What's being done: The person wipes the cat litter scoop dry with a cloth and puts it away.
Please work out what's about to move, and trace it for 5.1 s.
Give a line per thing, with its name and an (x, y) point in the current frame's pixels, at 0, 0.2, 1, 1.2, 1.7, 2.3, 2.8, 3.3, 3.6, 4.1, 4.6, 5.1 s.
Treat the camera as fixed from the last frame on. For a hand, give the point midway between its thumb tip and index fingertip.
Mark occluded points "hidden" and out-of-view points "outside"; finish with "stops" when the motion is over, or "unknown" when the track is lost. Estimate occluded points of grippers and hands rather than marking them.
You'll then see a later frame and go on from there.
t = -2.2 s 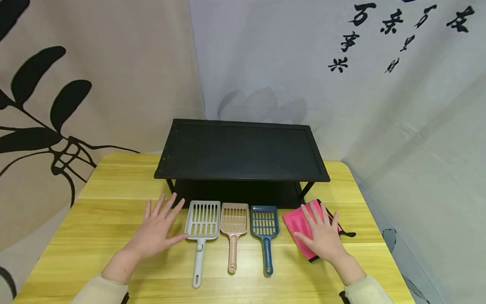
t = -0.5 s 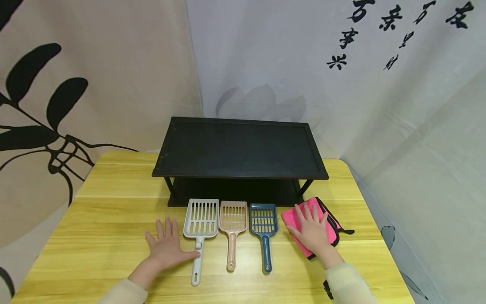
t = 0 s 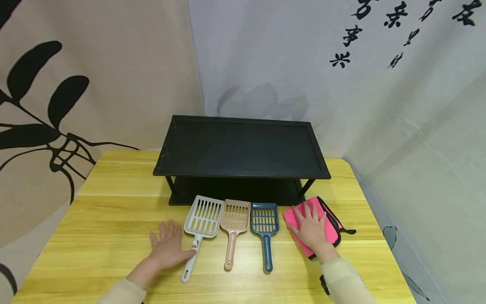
white litter scoop: (201, 226) (200, 225) (193, 220) (192, 220) (204, 222) (218, 222) (228, 221) (241, 229) (244, 230) (239, 230) (241, 228) (244, 224)
pink cloth with black trim: (311, 225) (311, 225) (316, 228) (316, 229) (316, 228) (310, 225) (298, 220) (282, 219) (269, 231) (267, 233) (267, 228) (277, 227)
left hand: (183, 238) (182, 238) (176, 234) (174, 233) (182, 232) (195, 229) (204, 227) (219, 231) (228, 230) (226, 229) (227, 228) (224, 224)
right hand: (287, 216) (286, 216) (296, 214) (305, 211) (312, 205) (307, 200) (294, 195) (278, 197) (253, 209) (243, 228) (251, 227) (262, 224)

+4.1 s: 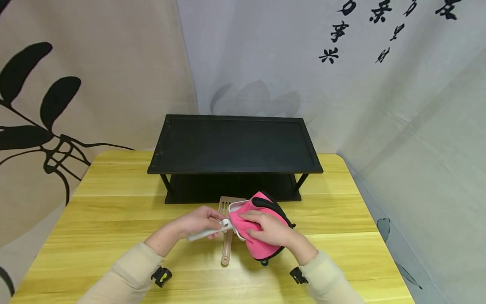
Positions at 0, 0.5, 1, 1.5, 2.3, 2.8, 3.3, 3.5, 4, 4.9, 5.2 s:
white litter scoop: (233, 225) (235, 223) (238, 219) (235, 217) (240, 223) (240, 227) (242, 226) (242, 225) (233, 218) (230, 209) (228, 209)
pink cloth with black trim: (260, 226) (261, 222) (270, 220) (278, 222) (262, 210) (259, 217) (264, 215) (267, 215) (285, 209) (256, 214) (263, 213)
left hand: (221, 225) (222, 223) (219, 220) (213, 220) (221, 224) (226, 227) (224, 226) (224, 226) (210, 227) (214, 219) (213, 220)
right hand: (238, 223) (245, 223) (256, 219) (270, 212) (249, 206) (243, 208) (254, 206) (257, 206) (275, 196) (246, 200) (253, 198)

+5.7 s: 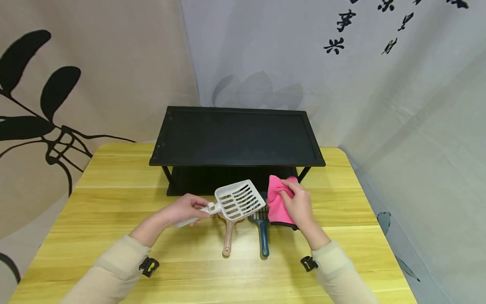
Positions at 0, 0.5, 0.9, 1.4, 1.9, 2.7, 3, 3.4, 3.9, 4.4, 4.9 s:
white litter scoop: (231, 203) (232, 209) (233, 216) (233, 214) (240, 226) (231, 210) (225, 202) (223, 192) (217, 167) (206, 146) (195, 144)
pink cloth with black trim: (282, 202) (268, 193) (257, 202) (274, 198) (260, 207) (276, 209) (286, 207) (294, 204) (299, 206) (301, 207) (304, 206)
left hand: (209, 212) (212, 212) (215, 213) (208, 215) (217, 222) (205, 211) (200, 205) (198, 198) (193, 180) (186, 162) (181, 158)
right hand: (274, 186) (260, 179) (243, 194) (266, 182) (246, 196) (269, 188) (284, 185) (295, 183) (300, 185) (303, 186) (306, 187)

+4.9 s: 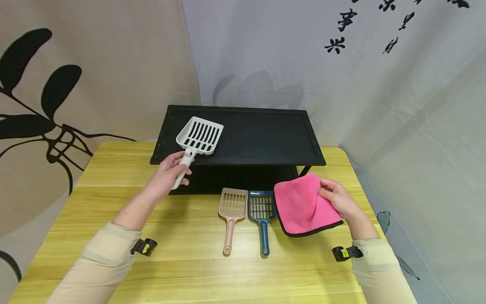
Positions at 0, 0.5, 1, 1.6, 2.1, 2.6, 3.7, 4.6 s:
white litter scoop: (196, 144) (194, 143) (194, 144) (191, 135) (191, 133) (192, 128) stops
left hand: (182, 157) (178, 161) (177, 178) (183, 167) (187, 178) (189, 172) (215, 218) (217, 223)

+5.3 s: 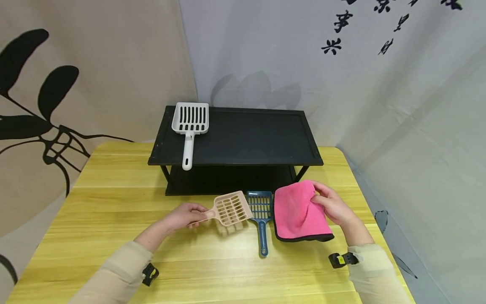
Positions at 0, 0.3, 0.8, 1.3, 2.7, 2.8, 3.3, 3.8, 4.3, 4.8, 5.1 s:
beige-pink litter scoop: (225, 211) (230, 207) (236, 207) (231, 210) (230, 205) (229, 206) (237, 207) (239, 206) (238, 209) (228, 203) (233, 200)
pink cloth with black trim: (299, 212) (294, 208) (275, 209) (258, 219) (285, 214) (282, 210) (258, 207) (259, 208) (268, 207) (284, 206) (265, 210)
left hand: (205, 214) (208, 209) (217, 209) (222, 210) (209, 206) (208, 208) (221, 207) (221, 207) (217, 209) (205, 205) (208, 204)
right hand: (301, 191) (296, 186) (266, 191) (240, 206) (271, 196) (271, 191) (246, 189) (249, 190) (261, 189) (277, 188) (257, 192)

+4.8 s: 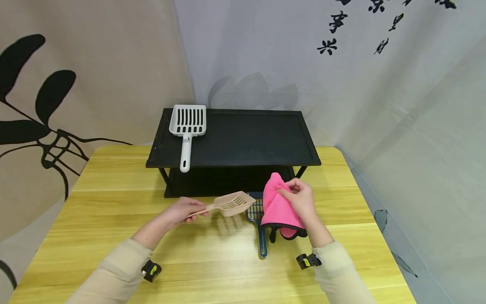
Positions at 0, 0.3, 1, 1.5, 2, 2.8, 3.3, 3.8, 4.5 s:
beige-pink litter scoop: (226, 204) (230, 201) (235, 203) (231, 214) (236, 222) (243, 227) (241, 224) (236, 218) (231, 203)
dark blue litter scoop: (257, 216) (257, 216) (257, 216) (257, 216) (261, 242) (250, 251) (249, 252) (250, 246) (257, 226)
pink cloth with black trim: (282, 206) (263, 211) (267, 209) (277, 201) (263, 211) (267, 203) (258, 207) (268, 210) (290, 205)
left hand: (203, 207) (206, 206) (209, 207) (208, 212) (215, 214) (214, 217) (214, 214) (208, 210) (204, 201)
right hand: (275, 188) (255, 193) (264, 191) (271, 184) (248, 198) (259, 187) (248, 192) (257, 190) (291, 181)

